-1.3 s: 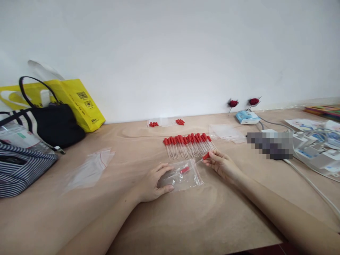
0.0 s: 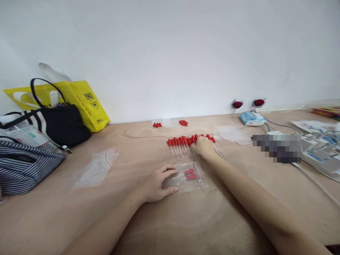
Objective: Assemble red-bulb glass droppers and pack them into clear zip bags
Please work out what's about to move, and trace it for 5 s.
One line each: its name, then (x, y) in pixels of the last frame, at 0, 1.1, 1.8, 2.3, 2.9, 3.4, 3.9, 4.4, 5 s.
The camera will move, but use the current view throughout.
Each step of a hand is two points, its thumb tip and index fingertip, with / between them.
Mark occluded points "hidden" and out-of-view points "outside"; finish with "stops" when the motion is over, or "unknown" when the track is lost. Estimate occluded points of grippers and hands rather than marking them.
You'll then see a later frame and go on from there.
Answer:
red-bulb glass dropper: (198, 145) (212, 158) (192, 175) (187, 179) (187, 179) (187, 179) (187, 179) (187, 179) hidden
red-bulb glass dropper: hidden hidden hidden hidden hidden (216, 142) (216, 159) (200, 167) (191, 169)
right hand: (195, 144)/(197, 144) (210, 156)/(215, 153) (199, 175)/(200, 174) (198, 177)/(201, 183) (195, 135)/(197, 134) (209, 129)/(210, 134) (223, 148)/(223, 153) (207, 159)/(208, 161) (197, 162)/(200, 162)

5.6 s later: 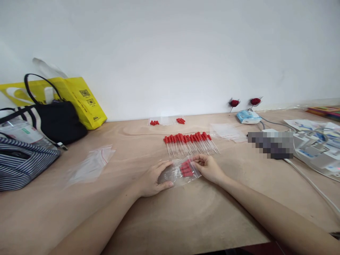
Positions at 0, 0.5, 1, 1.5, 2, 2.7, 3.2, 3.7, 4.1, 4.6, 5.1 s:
clear zip bag: (181, 172) (180, 174) (178, 175) (179, 174) (181, 172) (180, 172) (180, 171) (181, 172) (181, 171) (181, 174) (169, 181)
red-bulb glass dropper: hidden hidden (208, 139) (207, 139) (211, 155) (204, 163) (206, 165) (194, 174) (187, 176) (184, 180) hidden
left hand: (173, 184)/(174, 164) (171, 184)/(173, 164) (165, 182)/(172, 171) (165, 184)/(173, 170) (167, 183)/(172, 168) (169, 184)/(173, 168) (169, 184)/(173, 168) (170, 186)/(174, 168) (171, 187)/(175, 169) (167, 188)/(174, 170) (181, 190)/(182, 174)
right hand: (189, 163)/(189, 163) (191, 168)/(188, 170) (202, 135)/(201, 133) (204, 128)/(203, 131) (219, 143)/(218, 147) (212, 153)/(214, 156) (215, 159)/(216, 161) (203, 175)/(201, 172) (197, 177)/(196, 175) (202, 174)/(200, 176) (203, 169)/(202, 172)

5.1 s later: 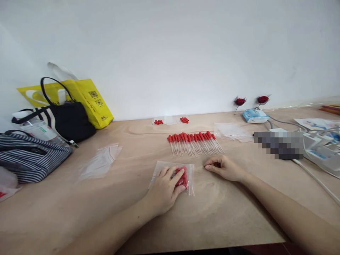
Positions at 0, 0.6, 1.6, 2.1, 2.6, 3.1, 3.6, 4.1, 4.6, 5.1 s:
clear zip bag: (173, 178) (148, 145) stops
clear zip bag: hidden hidden (135, 160) (173, 172) (176, 170) (180, 173) (181, 174) (182, 174) (183, 174) (187, 174)
red-bulb glass dropper: hidden hidden hidden hidden hidden hidden (206, 140) (213, 147) (203, 157) (190, 172)
left hand: (184, 188)/(185, 173) (143, 149)/(152, 147) (129, 166)/(133, 165) (179, 178)/(180, 163) (181, 181)/(183, 165) (182, 184)/(185, 167) (182, 186)/(184, 169) (174, 191)/(178, 169) (173, 188)/(178, 167) (180, 190)/(182, 165)
right hand: (206, 168)/(206, 171) (206, 168)/(206, 171) (205, 168)/(206, 171) (199, 173)/(195, 172) (199, 190)/(186, 171) (201, 142)/(202, 144) (201, 134)/(202, 136) (216, 132)/(219, 130) (211, 150)/(213, 149) (198, 168)/(200, 163)

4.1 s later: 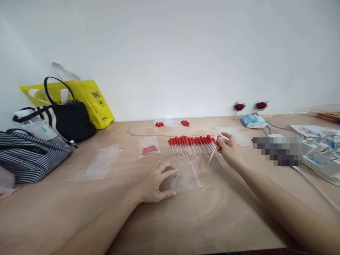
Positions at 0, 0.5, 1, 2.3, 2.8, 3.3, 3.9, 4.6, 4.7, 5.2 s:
clear zip bag: (183, 176) (184, 176) (188, 177) (189, 175) stops
red-bulb glass dropper: (214, 150) (205, 161) (192, 175) (186, 172) stops
red-bulb glass dropper: hidden hidden hidden (215, 141) (215, 156) (198, 165) (189, 174) stops
red-bulb glass dropper: hidden hidden hidden hidden hidden hidden hidden (217, 147) (217, 147) (216, 155)
left hand: (175, 194)/(179, 172) (174, 191)/(179, 170) (181, 193)/(183, 167) (175, 192)/(179, 172) (176, 190)/(180, 170) (176, 190)/(179, 165) (176, 189)/(178, 164) unknown
right hand: (217, 136)/(219, 134) (212, 153)/(214, 153) (199, 171)/(201, 166) (207, 134)/(210, 135) (222, 143)/(223, 148) (206, 158)/(208, 160) (195, 175)/(197, 174) (212, 142)/(213, 145) (212, 141)/(213, 145) (212, 152)/(220, 140)

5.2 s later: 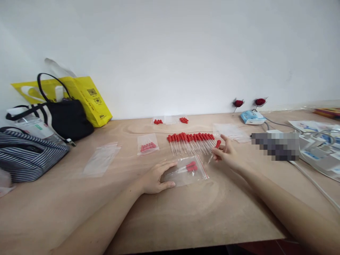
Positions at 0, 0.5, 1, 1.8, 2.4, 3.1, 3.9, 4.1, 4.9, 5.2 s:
red-bulb glass dropper: (215, 151) (207, 156) (202, 158) (188, 173) (185, 170) (185, 170) hidden hidden hidden hidden
red-bulb glass dropper: hidden hidden hidden hidden hidden (215, 140) (204, 160) (198, 165) (188, 172) (188, 172)
right hand: (211, 148)/(218, 136) (208, 153)/(210, 150) (205, 156)/(204, 154) (196, 169)/(194, 173) (205, 151)/(207, 153) (209, 137)/(211, 135) (207, 157)/(211, 155) (201, 165)/(204, 163) (215, 141)/(217, 144) (212, 140)/(217, 144)

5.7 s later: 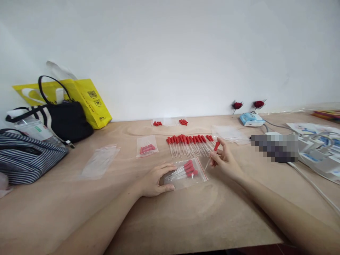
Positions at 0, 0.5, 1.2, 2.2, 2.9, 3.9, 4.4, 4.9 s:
clear zip bag: (187, 174) (186, 174) (185, 174) (186, 175) (167, 180) (136, 144) stops
clear zip bag: hidden hidden hidden hidden hidden (98, 159) (151, 178) (178, 176)
red-bulb glass dropper: (213, 154) (204, 164) (193, 175) (187, 180) hidden hidden hidden hidden
right hand: (211, 152)/(216, 139) (209, 161)/(210, 159) (200, 173)/(201, 173) (200, 162)/(201, 163) (186, 168)/(188, 168) (189, 174)/(192, 174) (190, 171)/(191, 172) (194, 176)/(196, 179)

